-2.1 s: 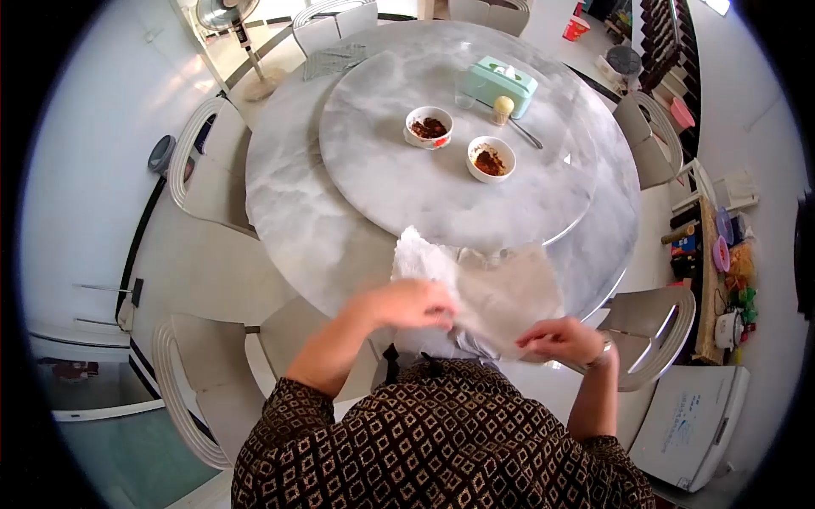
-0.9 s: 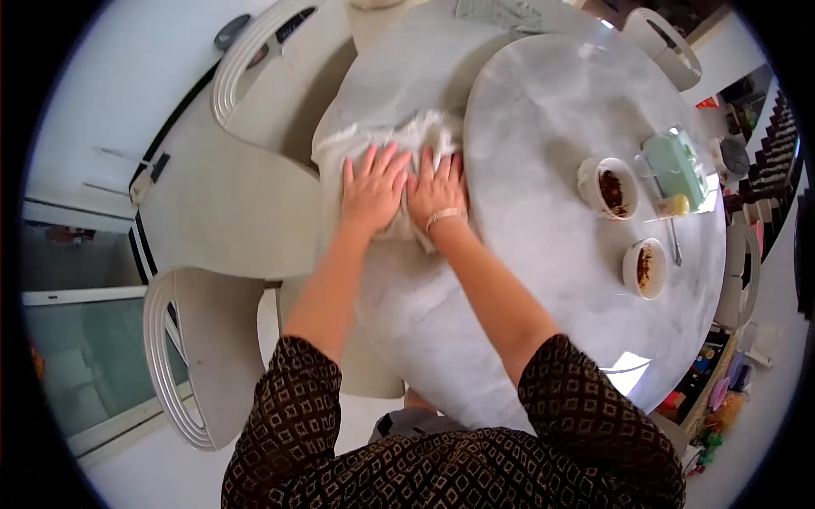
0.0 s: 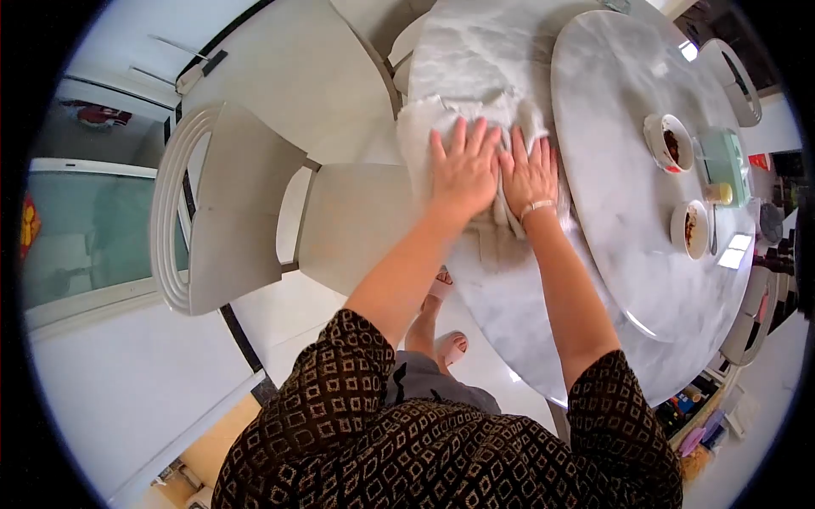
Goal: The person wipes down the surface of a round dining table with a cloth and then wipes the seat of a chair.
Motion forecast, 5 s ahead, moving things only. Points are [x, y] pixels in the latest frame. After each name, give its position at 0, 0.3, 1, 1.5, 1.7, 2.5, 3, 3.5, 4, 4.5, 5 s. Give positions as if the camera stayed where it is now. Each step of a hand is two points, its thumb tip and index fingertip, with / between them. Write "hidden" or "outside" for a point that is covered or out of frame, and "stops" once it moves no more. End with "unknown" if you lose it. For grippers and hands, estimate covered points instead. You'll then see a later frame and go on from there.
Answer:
white cloth: [478, 165] [523, 300] [558, 360] [495, 356] [410, 337] [302, 137] [309, 97] [335, 221] [499, 351] [572, 364] [610, 353]
left hand: [492, 157]/[495, 131] [539, 315]/[554, 289] [562, 364]/[582, 342] [502, 373]/[525, 349] [400, 374]/[422, 355] [303, 139]/[308, 123] [304, 94]/[309, 83] [327, 218]/[334, 191] [486, 368]/[508, 347] [570, 370]/[586, 349] [612, 365]/[625, 342]
right hand: [503, 153]/[517, 128] [545, 310]/[569, 285] [574, 353]/[599, 336] [527, 356]/[558, 344] [424, 361]/[458, 344] [312, 139]/[329, 115] [312, 93]/[328, 74] [336, 223]/[352, 195] [504, 366]/[532, 348] [588, 369]/[607, 356] [628, 358]/[642, 344]

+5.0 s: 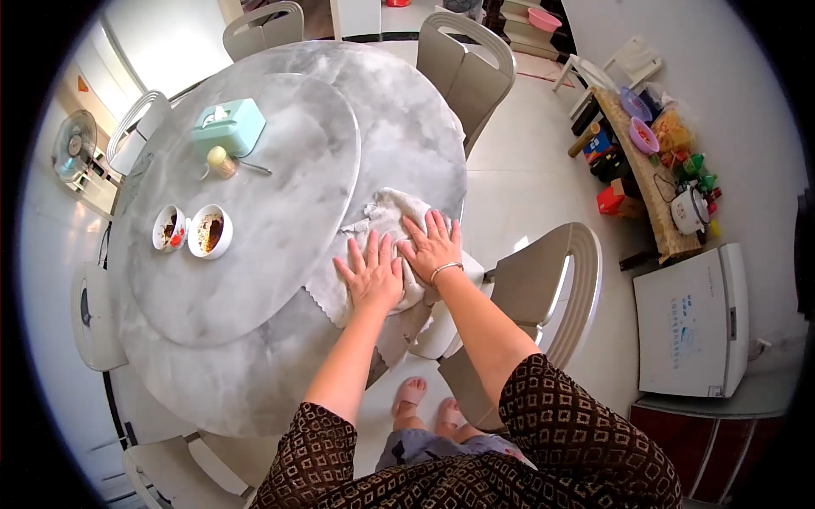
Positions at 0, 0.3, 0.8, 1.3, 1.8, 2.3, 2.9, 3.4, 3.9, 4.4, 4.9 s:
white cloth: [382, 258] [392, 242] [401, 238] [406, 227] [417, 204] [414, 150] [377, 113] [360, 100] [385, 107] [377, 116] [388, 239]
left hand: [396, 262]/[384, 237] [406, 244]/[392, 221] [407, 240]/[390, 221] [403, 239]/[386, 220] [427, 200]/[406, 188] [421, 150]/[402, 142] [376, 112]/[358, 108] [359, 99]/[342, 97] [394, 94]/[376, 93] [382, 106]/[365, 103] [388, 226]/[366, 232]
right hand: [401, 241]/[409, 216] [408, 228]/[412, 203] [417, 227]/[408, 203] [416, 221]/[403, 197] [433, 187]/[416, 165] [419, 134]/[400, 121] [375, 104]/[361, 97] [361, 93]/[349, 88] [391, 93]/[376, 87] [379, 107]/[366, 96] [395, 223]/[366, 221]

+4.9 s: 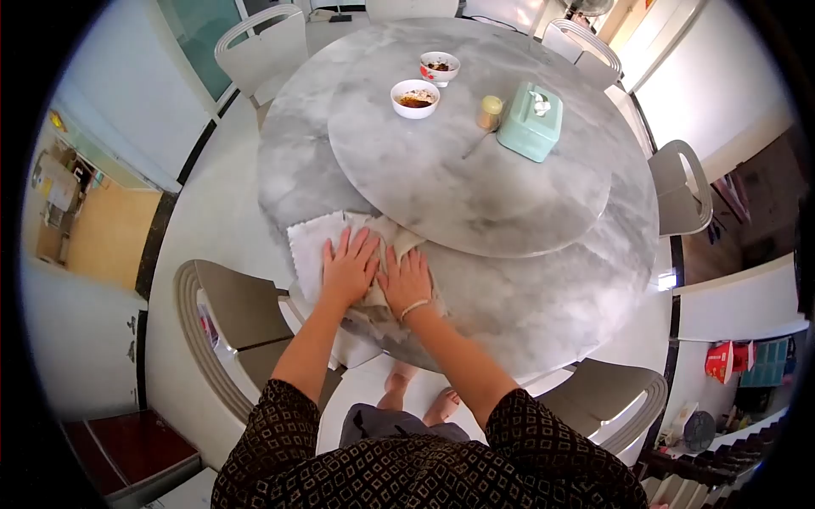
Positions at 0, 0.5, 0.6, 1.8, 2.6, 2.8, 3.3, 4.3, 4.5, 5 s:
white cloth: [363, 261] [439, 238] [436, 220] [440, 298] [369, 256] [367, 265] [492, 314] [569, 318] [564, 314] [576, 303]
left hand: [375, 265]/[374, 241] [426, 242]/[435, 220] [426, 226]/[435, 205] [449, 310]/[449, 281] [360, 258]/[356, 234] [352, 264]/[345, 240] [480, 316]/[490, 289] [564, 323]/[569, 300] [560, 321]/[565, 298] [569, 309]/[569, 286]
right hand: [380, 275]/[390, 247] [463, 242]/[467, 221] [459, 213]/[464, 194] [457, 305]/[465, 280] [377, 268]/[379, 241] [364, 275]/[364, 248] [487, 330]/[502, 307] [573, 328]/[584, 306] unknown

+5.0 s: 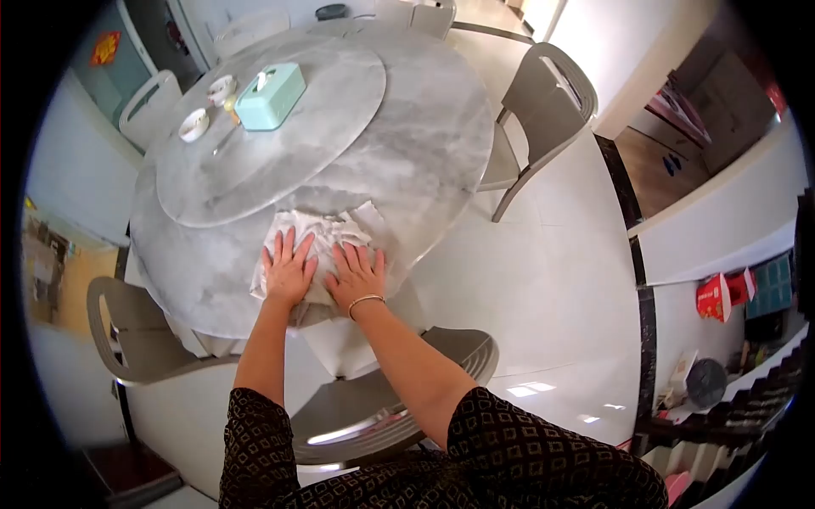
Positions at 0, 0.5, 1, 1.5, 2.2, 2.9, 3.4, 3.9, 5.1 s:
white cloth: [321, 255] [362, 230] [422, 186] [412, 142] [405, 93] [413, 196] [420, 117] [406, 59] [398, 146]
left hand: [316, 263]/[312, 237] [356, 234]/[344, 216] [421, 195]/[403, 180] [410, 144]/[395, 133] [401, 91]/[389, 88] [427, 229]/[400, 233] [433, 132]/[409, 128] [409, 63]/[393, 61] [398, 148]/[379, 139]
right hand: [329, 277]/[339, 248] [376, 237]/[377, 210] [435, 189]/[428, 166] [415, 139]/[414, 121] [401, 91]/[397, 81] [422, 216]/[397, 211] [423, 118]/[412, 112] [400, 56]/[393, 56] [406, 144]/[392, 126]

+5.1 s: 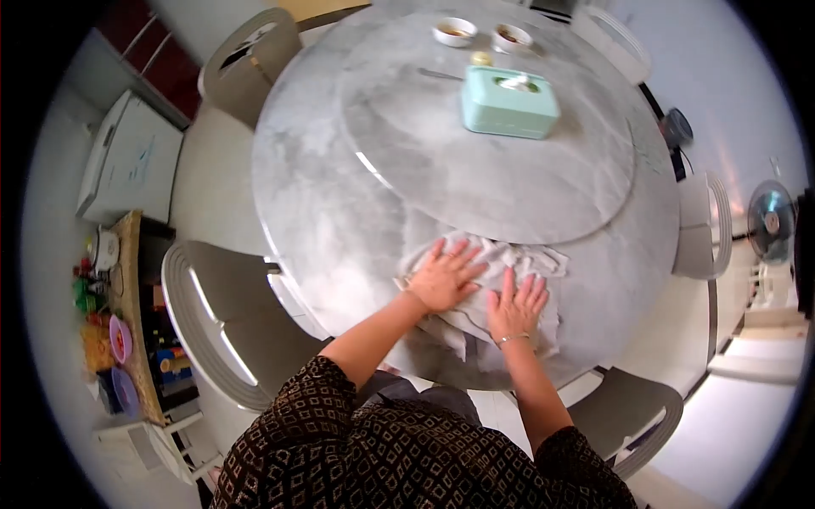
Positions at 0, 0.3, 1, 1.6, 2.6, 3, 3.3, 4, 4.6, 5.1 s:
white cloth: [484, 286] [364, 235] [443, 335] [525, 306] [382, 234] [295, 160] [291, 143] [399, 235] [448, 269] [455, 263]
left hand: [475, 289]/[484, 263] [355, 235]/[351, 210] [436, 355]/[442, 323] [525, 317]/[531, 289] [377, 228]/[382, 208] [286, 156]/[284, 144] [277, 142]/[275, 132] [401, 236]/[400, 210] [430, 263]/[432, 232] [441, 279]/[446, 244]
right hand: [493, 293]/[514, 270] [371, 230]/[382, 201] [446, 363]/[455, 335] [523, 322]/[538, 301] [398, 248]/[412, 214] [309, 150]/[315, 127] [295, 133]/[300, 112] [414, 230]/[426, 205] [457, 245]/[475, 231] [462, 262]/[467, 239]

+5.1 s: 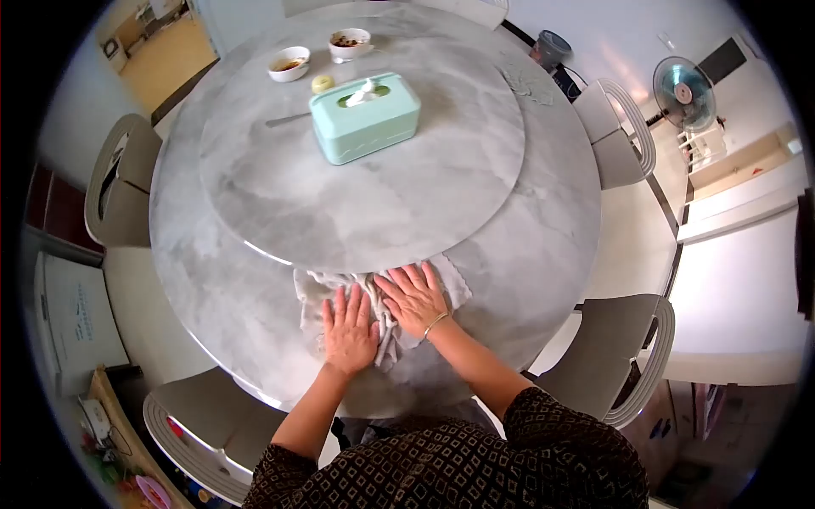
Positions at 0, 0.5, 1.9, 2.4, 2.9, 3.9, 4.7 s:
white cloth: [379, 305] [469, 259] [549, 170] [538, 245] [529, 248] [516, 228] [535, 268]
left hand: [374, 325]/[362, 293] [460, 250]/[443, 233] [540, 212]/[536, 187] [525, 312]/[528, 284] [511, 278]/[509, 249] [516, 269]/[508, 239] [521, 311]/[525, 282]
right hand: [385, 301]/[380, 277] [476, 250]/[473, 231] [548, 186]/[549, 173] [549, 285]/[553, 263] [517, 224]/[532, 205] [487, 205]/[478, 184] [547, 254]/[563, 239]

